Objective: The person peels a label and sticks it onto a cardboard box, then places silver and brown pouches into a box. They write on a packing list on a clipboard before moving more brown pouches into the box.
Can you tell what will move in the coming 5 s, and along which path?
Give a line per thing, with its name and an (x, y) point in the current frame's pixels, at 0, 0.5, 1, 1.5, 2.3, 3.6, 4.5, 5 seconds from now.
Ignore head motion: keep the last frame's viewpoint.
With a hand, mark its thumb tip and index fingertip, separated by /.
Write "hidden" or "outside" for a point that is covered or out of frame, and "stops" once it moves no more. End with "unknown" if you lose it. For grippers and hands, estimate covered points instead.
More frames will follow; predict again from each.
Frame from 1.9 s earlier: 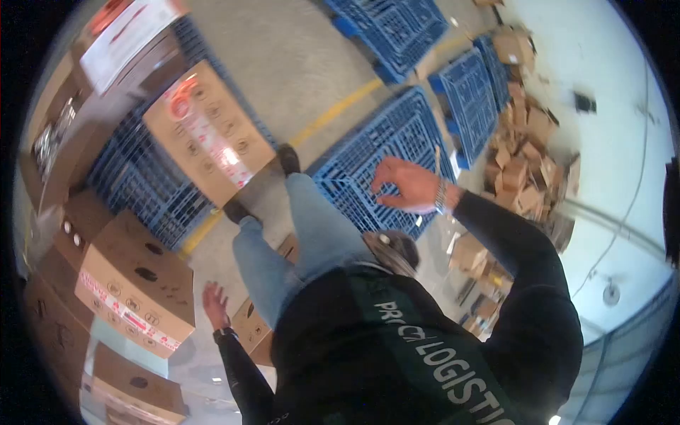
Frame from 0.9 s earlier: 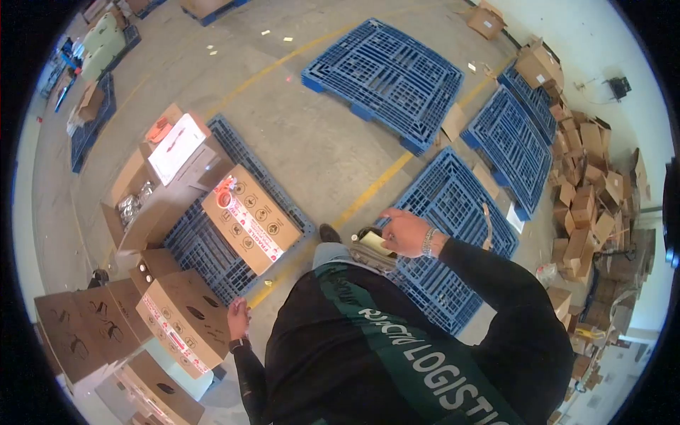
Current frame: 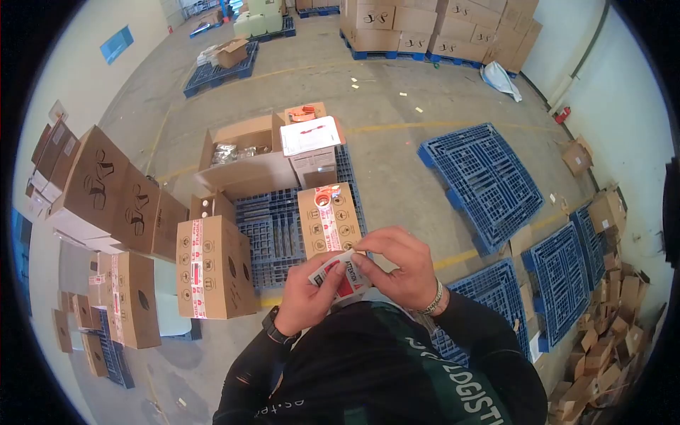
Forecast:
red and white attention label: (342, 277) (346, 282) (359, 292) (374, 294) (362, 270) (328, 226) stops
open-top cardboard box: (264, 389) (264, 389) (264, 389) (264, 389) (264, 389) (264, 389) (264, 389) (335, 384)
left hand: (342, 268)/(346, 256) (331, 288)/(337, 277) (338, 301)/(352, 294) (355, 306)/(372, 295) (347, 253)/(345, 248) (339, 239)/(330, 233) (329, 354)/(330, 371) (343, 381)/(345, 383)
right hand: (362, 257)/(364, 245) (357, 285)/(364, 279) (373, 303)/(386, 302) (393, 300)/(416, 299) (365, 249)/(359, 235) (335, 220)/(330, 215) (337, 298)/(345, 297) (364, 299)/(366, 298)

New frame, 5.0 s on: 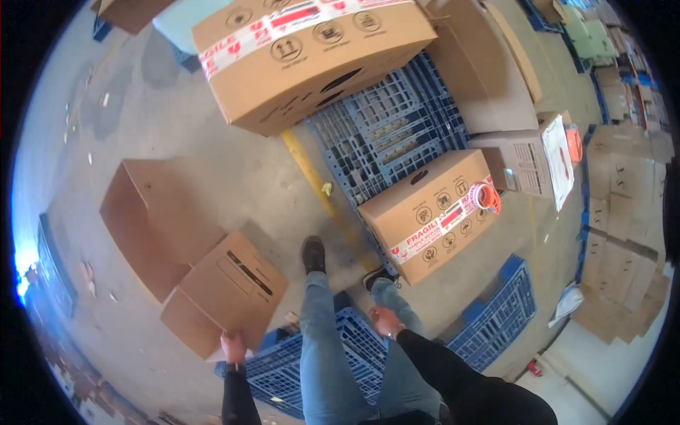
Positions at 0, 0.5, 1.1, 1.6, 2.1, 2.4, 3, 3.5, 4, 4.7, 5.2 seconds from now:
open-top cardboard box: (225, 295) (295, 205) (386, 127) stops
left hand: (240, 327)/(237, 325) (356, 277)/(348, 273) (473, 205)/(463, 185) (391, 332)/(370, 321) (574, 300)/(565, 287) (511, 259)/(497, 255) (609, 180)/(600, 174) (602, 150)/(592, 149) (589, 103)/(581, 105) (550, 85)/(546, 90) (552, 79)/(550, 85)
right hand: (370, 312)/(369, 309) (418, 315)/(420, 313) (482, 329)/(472, 337) (523, 329)/(517, 328) (548, 311)/(547, 303) (584, 284)/(583, 277) (584, 253)/(583, 252) (617, 147)/(615, 144) (586, 57)/(580, 51) (473, 55)/(457, 58) (485, 52)/(478, 55)

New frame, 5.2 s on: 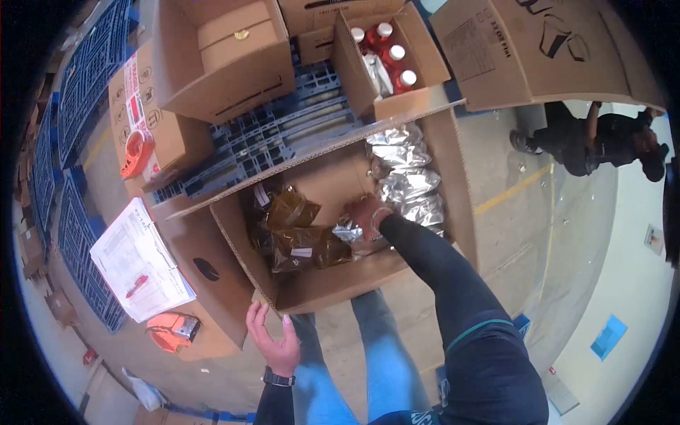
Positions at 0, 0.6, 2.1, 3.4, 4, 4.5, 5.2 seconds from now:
open-top cardboard box: (223, 53) (223, 53) (212, 27) hidden hidden hidden (148, 9)
silver foil pouch: (359, 228) (377, 332) (279, 371) (199, 422) outside outside outside
left hand: (286, 320)/(268, 307) (352, 341)/(354, 289) (257, 387)/(259, 376) outside outside outside outside
right hand: (354, 222)/(350, 212) (414, 382)/(401, 343) (209, 81)/(206, 69) unknown

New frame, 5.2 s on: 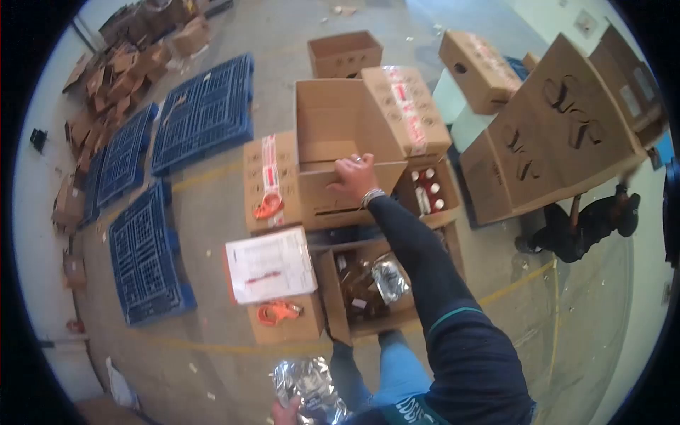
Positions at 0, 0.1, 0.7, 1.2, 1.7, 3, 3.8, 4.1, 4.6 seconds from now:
open-top cardboard box: (345, 149) (349, 162) (345, 187) stops
silver foil pouch: (308, 390) (309, 391) (329, 359) (353, 226) (343, 178) stops
silver foil pouch: (389, 277) (389, 277) (389, 277) (389, 277) (389, 277) (420, 225) (343, 205) stops
left hand: (298, 405)/(291, 399) (299, 403)/(292, 398) (317, 359)/(312, 355) (324, 274)/(307, 257) (365, 311)/(359, 301) (365, 241)/(356, 237) (365, 240)/(357, 236) (375, 240)/(370, 231) (433, 266)/(436, 246)
right hand: (332, 189)/(339, 173) (336, 198)/(342, 185) (360, 257)/(361, 254) (363, 227)/(360, 226) (358, 213)/(362, 209) (439, 232)/(443, 207) (439, 265)/(443, 258) (431, 305)/(431, 280) (435, 296)/(431, 292)

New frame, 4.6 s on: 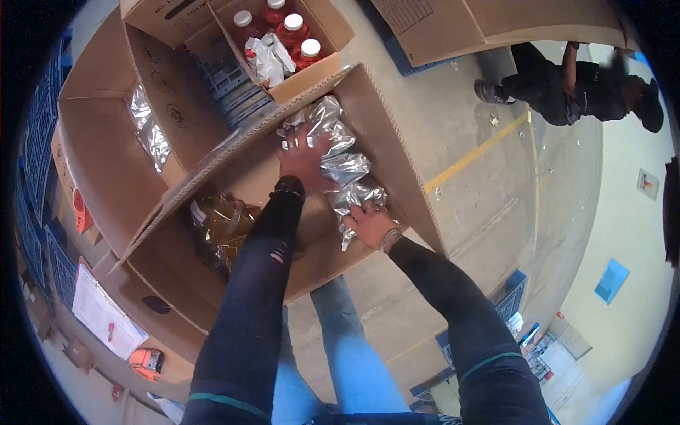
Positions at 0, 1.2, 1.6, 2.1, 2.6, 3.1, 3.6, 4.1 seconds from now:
silver foil pouch: (359, 225) (57, 232) (69, 265) stops
silver foil pouch: (357, 198) (64, 194) (70, 197) (32, 189) stops
silver foil pouch: (345, 167) (233, 351) (212, 366) (149, 398) hidden (64, 193) hidden hidden
silver foil pouch: (331, 136) (225, 335) (214, 342) (171, 363) (143, 391) (162, 402) (130, 389) (60, 341)
silver foil pouch: (316, 114) (211, 342) (201, 348) (162, 367) (129, 392) (145, 402) (122, 404) (144, 399)
left hand: (332, 179)/(325, 136) (248, 353)/(238, 348) (242, 364)/(234, 359) (196, 389)/(194, 385) (150, 409)/(152, 407) (169, 418)/(166, 416) outside/(146, 422) (155, 413)/(166, 413)
right hand: (358, 226)/(349, 218) (66, 144)/(82, 138) (76, 131)/(94, 118) (51, 176)/(71, 126) (75, 341)/(74, 285) (83, 171)/(92, 126) (144, 372)/(129, 318) (102, 416)/(68, 307)

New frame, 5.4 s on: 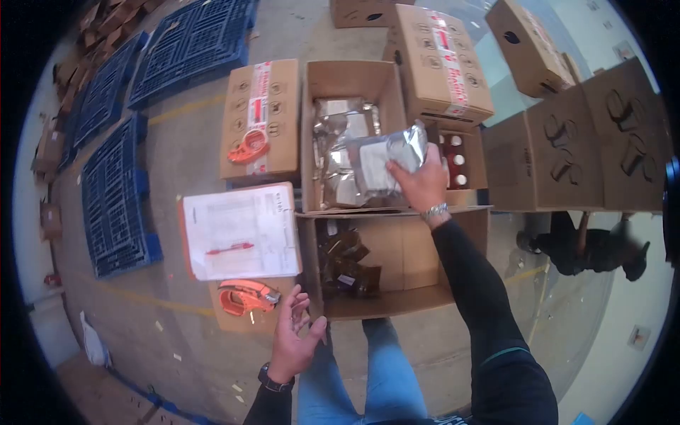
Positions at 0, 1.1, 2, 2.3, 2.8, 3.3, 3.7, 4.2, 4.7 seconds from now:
silver foil pouch: (385, 161) (330, 202) (330, 202) hidden hidden hidden hidden hidden hidden
clipboard with packing list: (240, 234) (199, 204) hidden hidden hidden hidden hidden hidden hidden
left hand: (321, 319)/(294, 286) (116, 315)/(133, 283) unknown
right hand: (394, 165)/(421, 152) (459, 344)/(455, 273) unknown

